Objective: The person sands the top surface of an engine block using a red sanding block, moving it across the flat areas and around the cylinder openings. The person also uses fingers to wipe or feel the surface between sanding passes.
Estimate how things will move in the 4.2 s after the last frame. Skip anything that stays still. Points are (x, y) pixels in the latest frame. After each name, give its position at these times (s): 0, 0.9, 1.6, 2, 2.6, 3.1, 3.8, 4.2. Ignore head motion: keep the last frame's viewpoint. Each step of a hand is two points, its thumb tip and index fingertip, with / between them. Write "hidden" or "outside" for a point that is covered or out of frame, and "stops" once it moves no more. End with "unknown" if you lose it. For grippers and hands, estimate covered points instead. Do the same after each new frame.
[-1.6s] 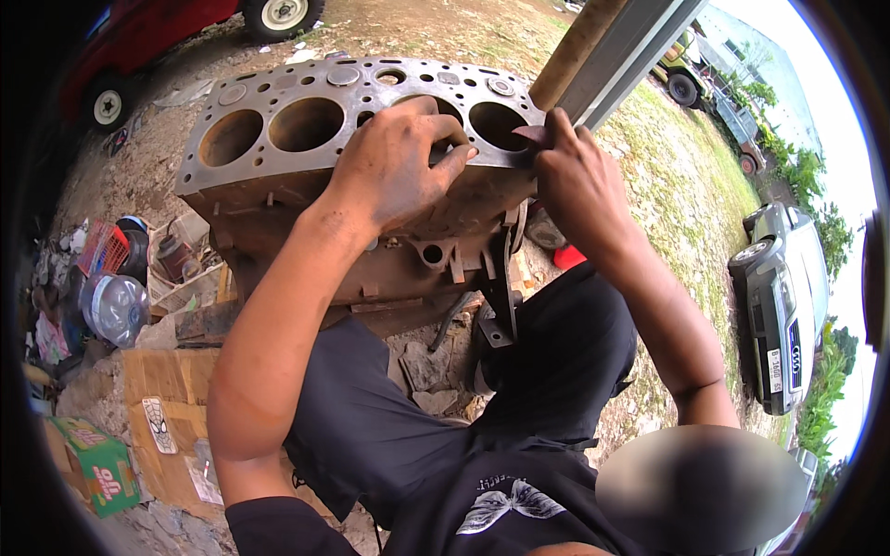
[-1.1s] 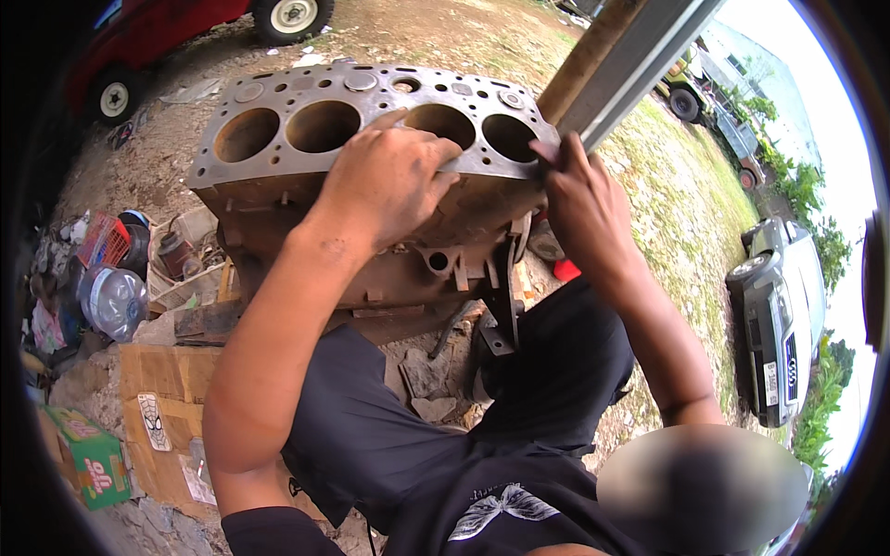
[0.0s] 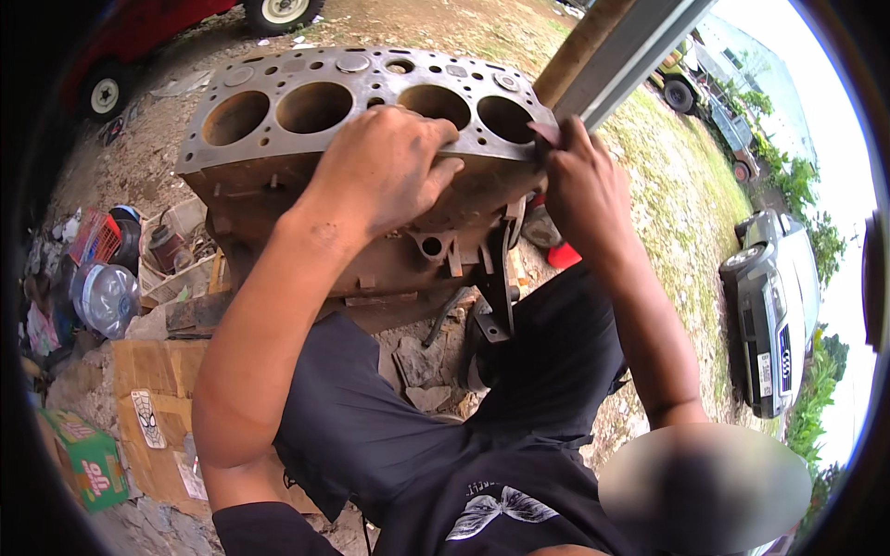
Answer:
folded red sandpaper: (544, 132) (548, 124) (553, 147) (546, 137) (563, 142) (536, 138) (610, 87) (618, 80)
left hand: (448, 164)/(444, 135) (444, 162)/(449, 105) (445, 162)/(450, 107) (441, 162)/(451, 104) (437, 162)/(447, 101) (441, 161)/(440, 112) (431, 167)/(443, 120) (426, 166)/(432, 131)
right hand: (554, 175)/(542, 151) (559, 165)/(541, 142) (559, 169)/(548, 162) (562, 168)/(535, 151) (562, 171)/(531, 153) (548, 172)/(533, 160) (583, 103)/(579, 67) (601, 96)/(594, 68)

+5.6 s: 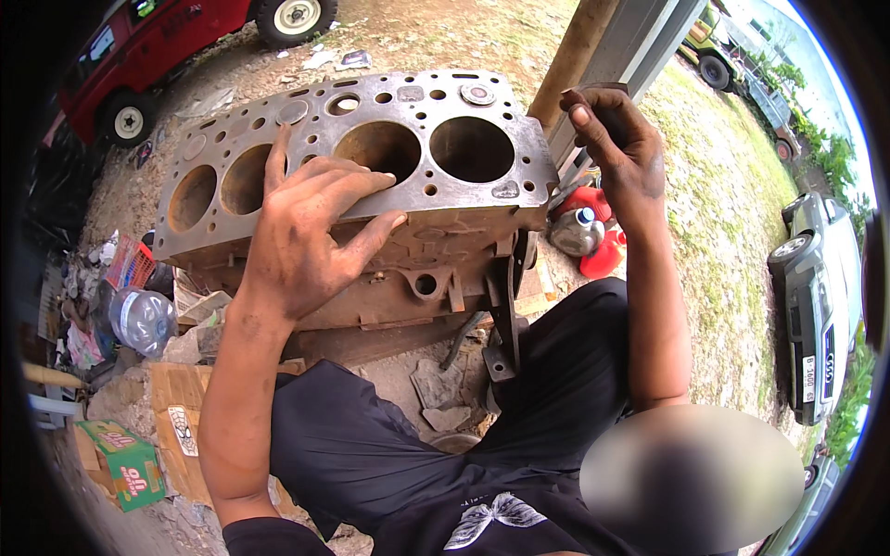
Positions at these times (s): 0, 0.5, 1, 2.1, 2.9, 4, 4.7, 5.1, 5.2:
folded red sandpaper: (599, 100) (561, 159) (555, 176) (551, 167) (547, 173) (537, 171) (545, 175) (539, 179) (546, 183)
right hand: (566, 110)/(565, 103) (539, 173)/(522, 120) (534, 185)/(517, 176) (528, 183)/(517, 162) (522, 185)/(513, 170) (521, 183)/(511, 163) (516, 185)/(510, 170) (521, 190)/(514, 174) (525, 195)/(520, 177)

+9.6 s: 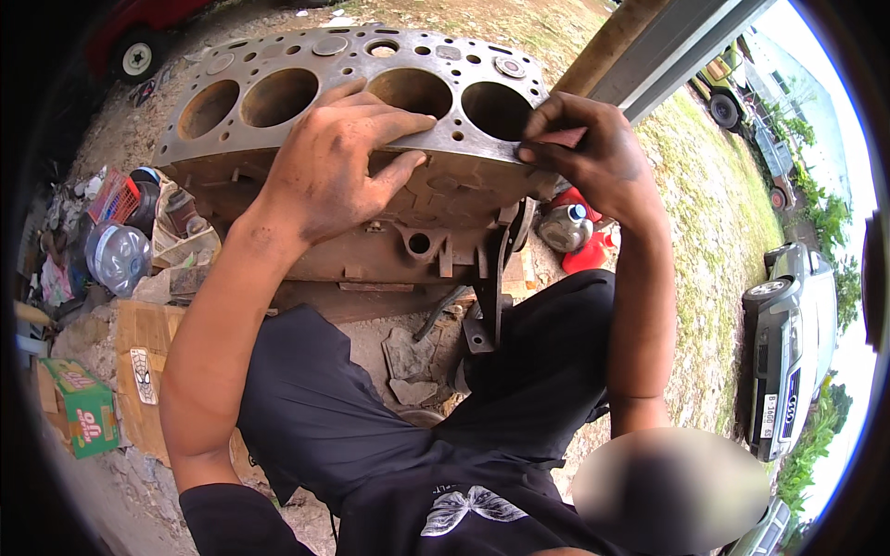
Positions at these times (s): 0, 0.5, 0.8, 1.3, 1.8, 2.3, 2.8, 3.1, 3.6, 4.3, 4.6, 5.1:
folded red sandpaper: (559, 139) (578, 142) (574, 140) (575, 132) (585, 126) (584, 129) (594, 143) (589, 136) (579, 146) (636, 137) (647, 178) (666, 208)
left hand: (408, 157)/(427, 119) (411, 157)/(423, 121) (419, 156)/(428, 119) (421, 156)/(430, 120) (423, 154)/(433, 120) (432, 156)/(435, 119) (437, 161)/(441, 124) (432, 160)/(435, 122) (435, 145)/(435, 119) (387, 213)/(410, 147) (376, 213)/(387, 161) (375, 191)/(397, 136)
right hand: (530, 149)/(535, 140) (542, 156)/(546, 143) (542, 151)/(544, 138) (553, 146)/(552, 135) (554, 144)/(554, 129) (554, 142)/(560, 126) (564, 148)/(566, 133) (556, 144)/(568, 131) (550, 142)/(553, 130) (633, 99)/(611, 95) (665, 153)/(644, 144) (690, 183)/(657, 160)

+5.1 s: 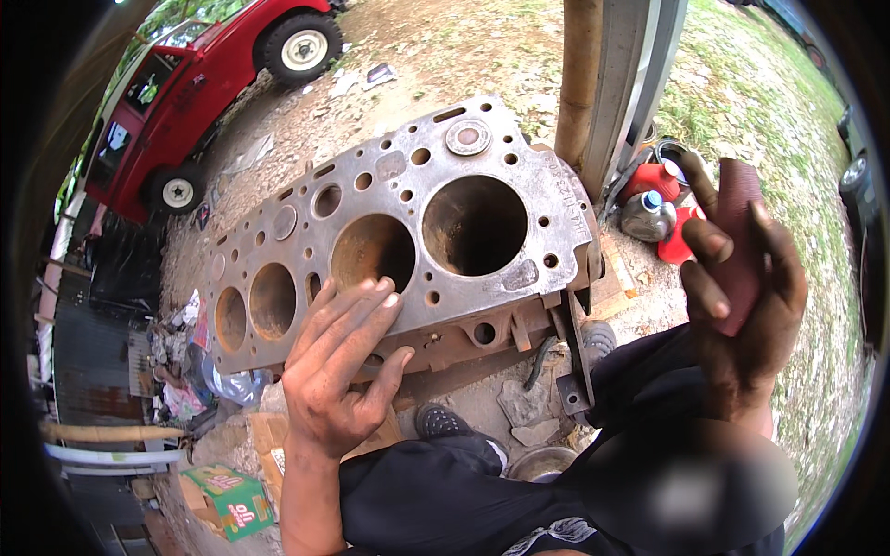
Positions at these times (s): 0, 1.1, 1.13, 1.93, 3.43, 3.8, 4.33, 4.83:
folded red sandpaper: (737, 243) (724, 234) (722, 231) (598, 251) (575, 243) (592, 243) (671, 150) (681, 210)
left hand: (397, 352)/(389, 298) (394, 350)/(384, 297) (394, 350)/(386, 297) (416, 348)/(410, 296) (422, 356)/(410, 297) (426, 349)/(415, 291) (405, 360)/(400, 304) (429, 362)/(445, 331)
right hand: (763, 203)/(711, 159) (740, 201)/(691, 161) (738, 196)/(688, 158) (562, 283)/(547, 249) (547, 274)/(529, 236) (562, 266)/(549, 224) (659, 186)/(619, 115) (690, 199)/(663, 185)

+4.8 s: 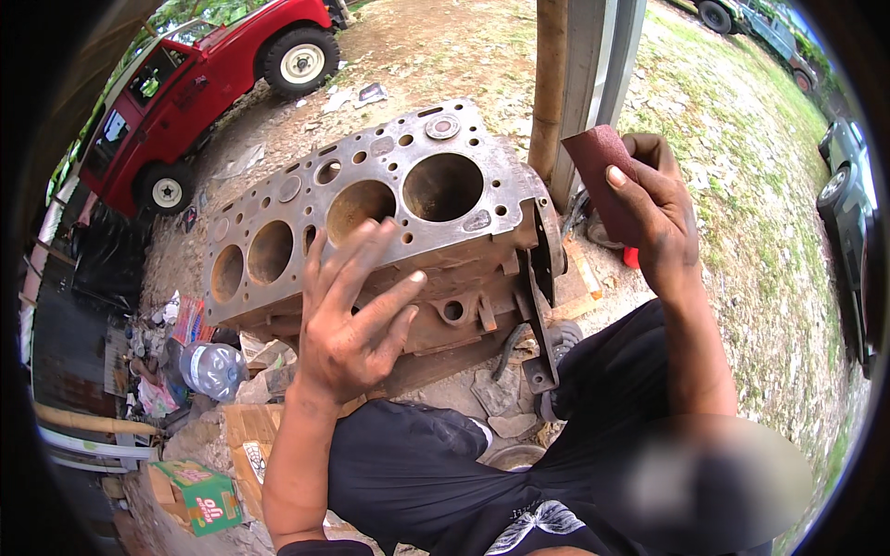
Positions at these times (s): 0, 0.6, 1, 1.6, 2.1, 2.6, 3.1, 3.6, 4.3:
folded red sandpaper: (609, 178) (583, 190) (541, 272) (548, 284) (517, 292) (511, 322) (531, 356) (513, 312) hidden
left hand: (400, 314)/(415, 280) (465, 320)/(489, 280) (484, 309)/(479, 262) (506, 328)/(480, 309) (468, 335)/(458, 319) (472, 335)/(463, 323) (467, 347)/(464, 331) (456, 325)/(458, 309) (428, 276)/(434, 261)
right hand: (612, 164)/(596, 163) (612, 171)/(558, 161) (549, 302)/(536, 258) (536, 306)/(500, 306) (511, 332)/(503, 241) (500, 337)/(486, 310) (490, 339)/(475, 342) (484, 343)/(481, 315) (529, 200)/(518, 191)

